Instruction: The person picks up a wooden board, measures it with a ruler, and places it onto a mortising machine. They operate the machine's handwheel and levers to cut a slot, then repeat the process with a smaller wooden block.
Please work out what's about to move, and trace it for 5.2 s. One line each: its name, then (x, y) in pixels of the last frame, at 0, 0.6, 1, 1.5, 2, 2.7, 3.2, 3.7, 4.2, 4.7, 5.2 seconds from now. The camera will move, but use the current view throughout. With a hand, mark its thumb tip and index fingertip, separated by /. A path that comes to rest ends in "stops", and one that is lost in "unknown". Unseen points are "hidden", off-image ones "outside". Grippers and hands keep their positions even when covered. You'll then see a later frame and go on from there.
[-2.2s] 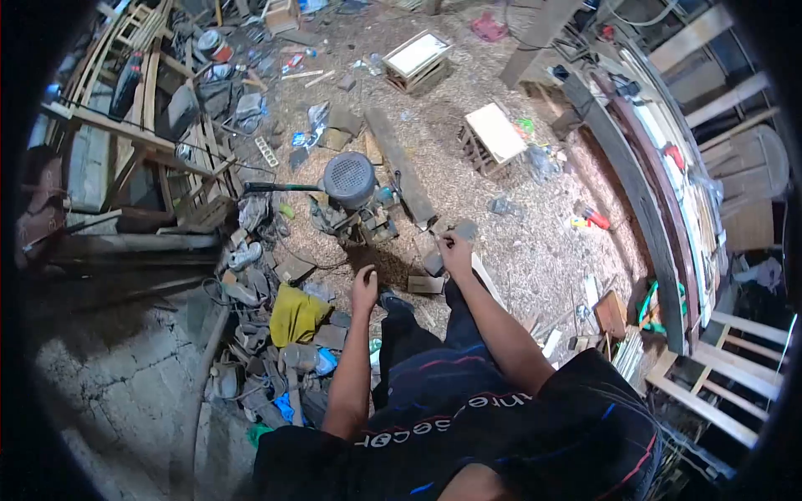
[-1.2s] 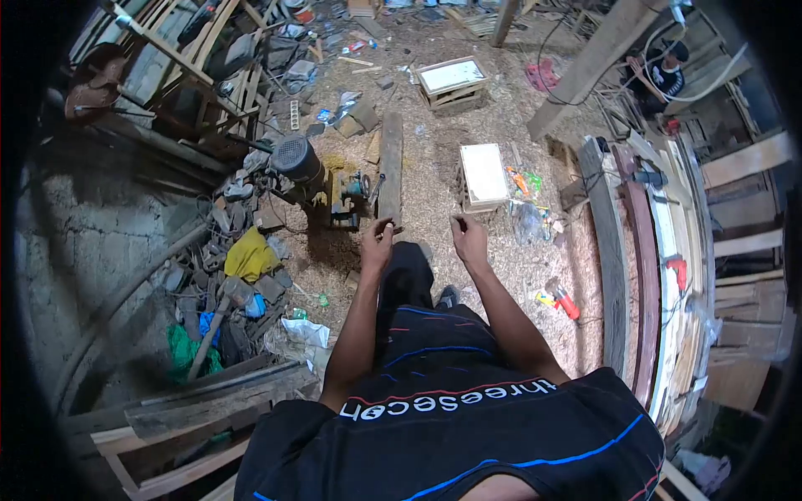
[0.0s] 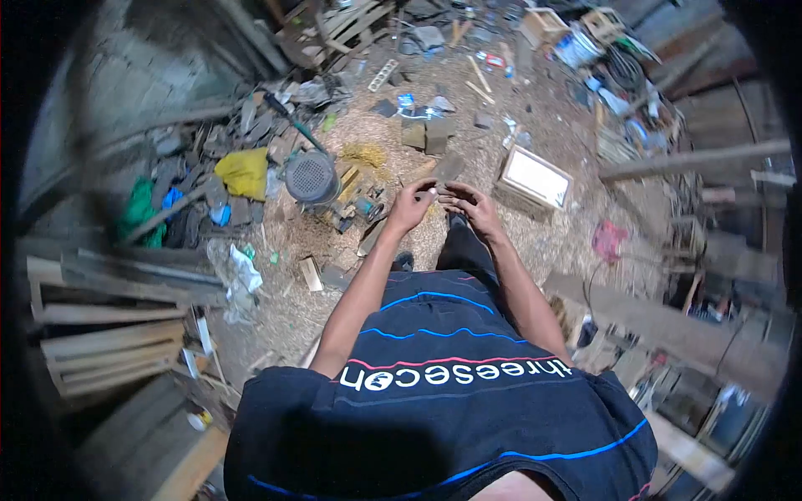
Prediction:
long slotted wooden board: (447, 167) (447, 167) (447, 167) (401, 207) (405, 220) (414, 262) (421, 266) (433, 245) (444, 226) (432, 227) (441, 230)
left hand: (432, 191)/(434, 181) (432, 176)/(428, 178) (405, 222)/(398, 218) (403, 230)/(396, 227) (396, 246)/(395, 255) (371, 288)/(362, 269) (376, 258)/(348, 263) (382, 233)/(367, 220) (407, 210)/(400, 207) (391, 222)/(393, 196) (397, 218)/(402, 194)
right hand: (454, 200)/(446, 185) (464, 158)/(463, 158) (432, 177)/(432, 173) (408, 207)/(400, 198) (420, 215)/(405, 202) (425, 223)/(400, 211) (420, 232)/(396, 219) (411, 217)/(403, 194) (426, 185)/(418, 171) (409, 180)/(398, 177) (421, 207)/(413, 177)

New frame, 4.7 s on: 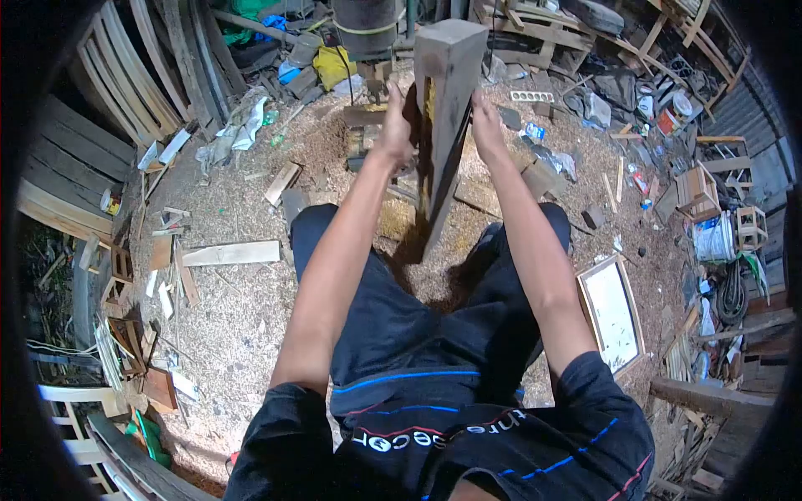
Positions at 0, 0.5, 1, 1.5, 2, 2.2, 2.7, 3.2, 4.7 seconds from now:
long slotted wooden board: (442, 135) (453, 141) (461, 138) (454, 153) (420, 156) (402, 154) (363, 175) (352, 177) (426, 167)
left hand: (388, 77)/(432, 80) (403, 85)/(448, 85) (409, 105)/(426, 113) (469, 118)/(437, 84) (426, 135)/(380, 106) (404, 135)/(361, 114) (348, 154)/(311, 145) (339, 157)/(293, 160) (387, 186)/(377, 166)
right hand: (475, 92)/(464, 91) (457, 116)/(485, 90) (484, 100)/(486, 84) (480, 101)/(467, 100) (438, 187)/(439, 173) (432, 189)/(432, 175) (415, 214)/(410, 186) (415, 217)/(416, 196) (456, 168)/(444, 145)

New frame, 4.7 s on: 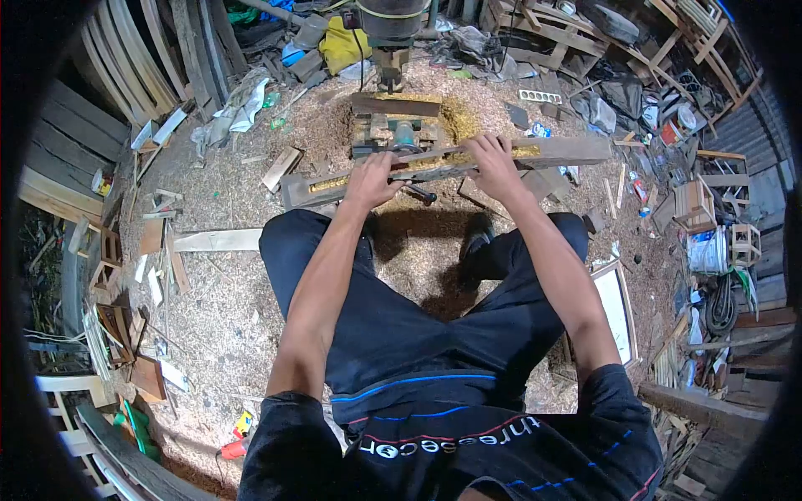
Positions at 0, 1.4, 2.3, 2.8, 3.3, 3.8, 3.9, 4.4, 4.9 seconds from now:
long slotted wooden board: (445, 164) (524, 126) (520, 117) (528, 124) (526, 127) (521, 124) (521, 125) (526, 128) (519, 134)
left hand: (401, 181)/(391, 159) (501, 124)/(505, 100) (505, 120)/(505, 99) (506, 124)/(507, 103) (509, 122)/(509, 103) (509, 122)/(507, 103) (508, 123)/(507, 104) (511, 128)/(510, 109) (459, 127)/(453, 118)
right hand: (475, 167)/(466, 143) (544, 145)/(551, 119) (544, 133)/(548, 111) (545, 139)/(548, 116) (545, 138)/(543, 121) (545, 138)/(542, 117) (545, 141)/(542, 119) (547, 143)/(547, 120) (543, 150)/(545, 127)

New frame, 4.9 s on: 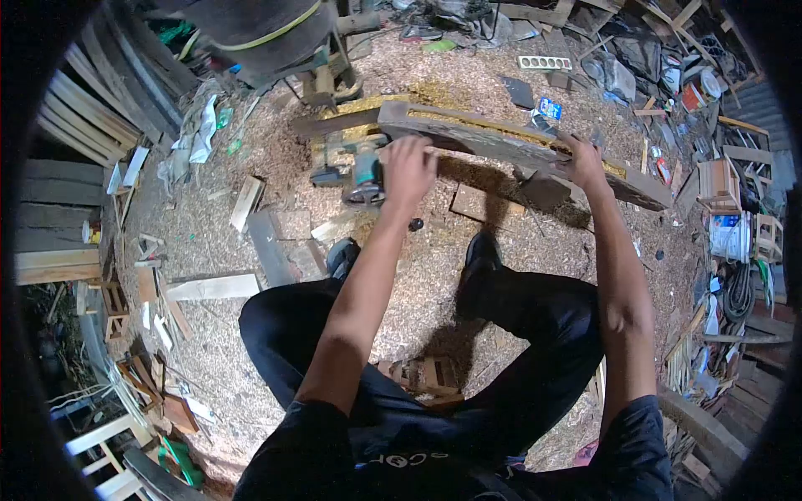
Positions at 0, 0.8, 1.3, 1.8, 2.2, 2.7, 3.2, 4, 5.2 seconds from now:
long slotted wooden board: (524, 145) (521, 155) (525, 155) (523, 154) (521, 150) (516, 135) (515, 138) (511, 142) (497, 101)
left hand: (436, 155)/(426, 142) (348, 193)/(337, 182) (350, 198)/(349, 196) (349, 176)/(339, 175) (440, 196)/(422, 169) (423, 200)/(401, 174) (402, 195)/(373, 170) (382, 181)/(348, 167) (456, 102)/(453, 73)
right hand: (558, 168)/(561, 134) (555, 179)/(560, 144) (557, 179)/(560, 143) (554, 181)/(560, 146) (556, 173)/(559, 139) (555, 154)/(555, 121) (550, 160)/(553, 124) (551, 159)/(552, 126) (557, 121)/(552, 90)

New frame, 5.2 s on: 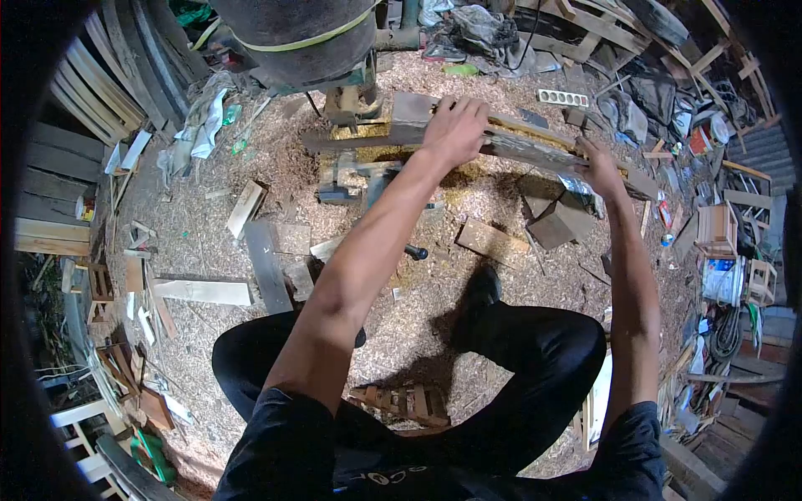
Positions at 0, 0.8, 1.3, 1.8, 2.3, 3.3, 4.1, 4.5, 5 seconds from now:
long slotted wooden board: (524, 143) (502, 154) (499, 155) (463, 153) (419, 150) (403, 150) (402, 151) (400, 151) (390, 146)
left hand: (484, 140)/(485, 108) (444, 156)/(444, 125) (440, 155)/(439, 124) (409, 163)/(404, 135) (321, 166)/(315, 132) (301, 130)/(292, 125) (310, 134)/(299, 132) (313, 169)/(293, 137) (300, 162)/(287, 138)
right hand: (578, 168)/(578, 136) (556, 175)/(554, 143) (547, 169)/(543, 140) (508, 165)/(503, 140) (446, 153)/(441, 132) (415, 158)/(425, 130) (402, 153)/(422, 123) (457, 156)/(465, 123) (439, 149)/(451, 118)

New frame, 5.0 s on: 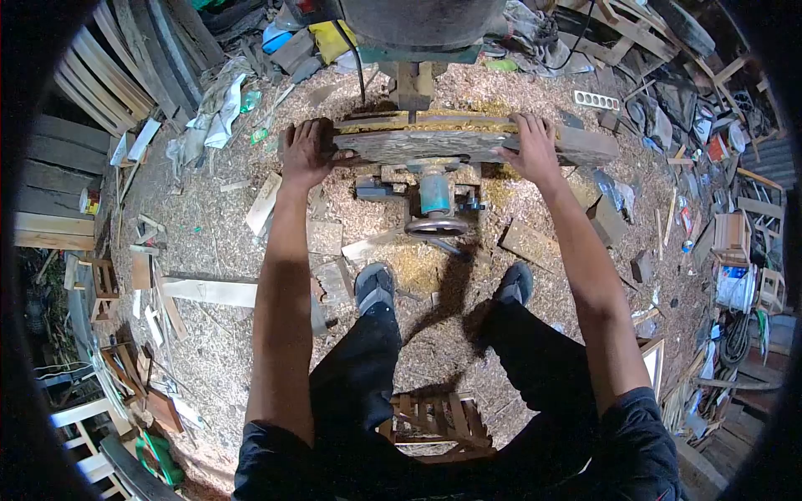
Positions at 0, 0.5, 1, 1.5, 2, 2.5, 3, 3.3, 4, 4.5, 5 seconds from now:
long slotted wooden board: (445, 140) (451, 143) (454, 147) (474, 188) (476, 212) stops
metal clamp handwheel: (436, 227) (436, 227) (436, 227) (436, 227) (438, 217) (437, 217) (425, 220) (432, 221) (430, 218) (440, 227) (414, 224)
left hand: (344, 153)/(328, 124) (352, 163)/(330, 122) (354, 160)/(328, 122) (384, 168)/(354, 138) (422, 203)/(405, 180) (416, 205)/(415, 189) (385, 192)/(392, 187) (407, 198)/(395, 192) (393, 235)/(372, 225) (423, 188)/(412, 178) (380, 177)/(370, 176)
right hand: (500, 148)/(515, 115) (501, 154)/(516, 120) (504, 155)/(516, 119) (481, 174)/(503, 135) (480, 215)/(457, 217) (458, 213)/(448, 221) (455, 210)/(444, 208) (495, 201)/(480, 190) (514, 214)/(484, 208) (556, 206)/(512, 180) (550, 257)/(480, 175)

